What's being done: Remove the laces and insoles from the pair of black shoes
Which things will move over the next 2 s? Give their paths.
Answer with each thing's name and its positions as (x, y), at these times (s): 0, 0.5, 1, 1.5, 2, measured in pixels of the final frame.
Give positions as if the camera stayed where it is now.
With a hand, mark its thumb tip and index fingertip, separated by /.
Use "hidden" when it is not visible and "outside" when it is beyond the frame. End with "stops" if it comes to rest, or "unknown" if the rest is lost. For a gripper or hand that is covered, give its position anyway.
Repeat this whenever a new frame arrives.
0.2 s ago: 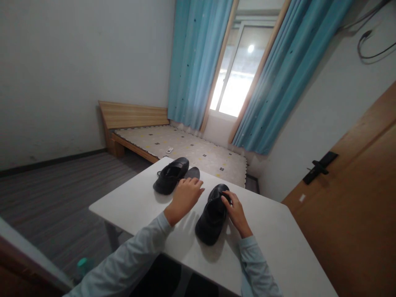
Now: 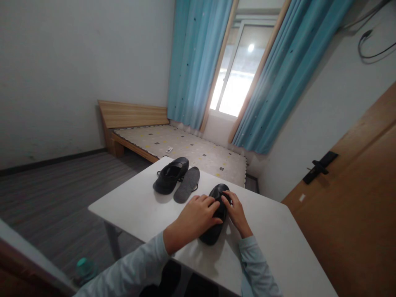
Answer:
black shoe: (213, 214) (215, 209) (215, 206) (198, 184) (191, 182)
left hand: (219, 220)/(219, 205) (220, 228)/(224, 218) (213, 233)/(222, 217) (192, 202)/(204, 190) (186, 198)/(196, 185)
right hand: (223, 197)/(222, 192) (223, 196)/(222, 192) (230, 194)/(228, 192) (226, 197)/(225, 199) (225, 195)/(224, 203)

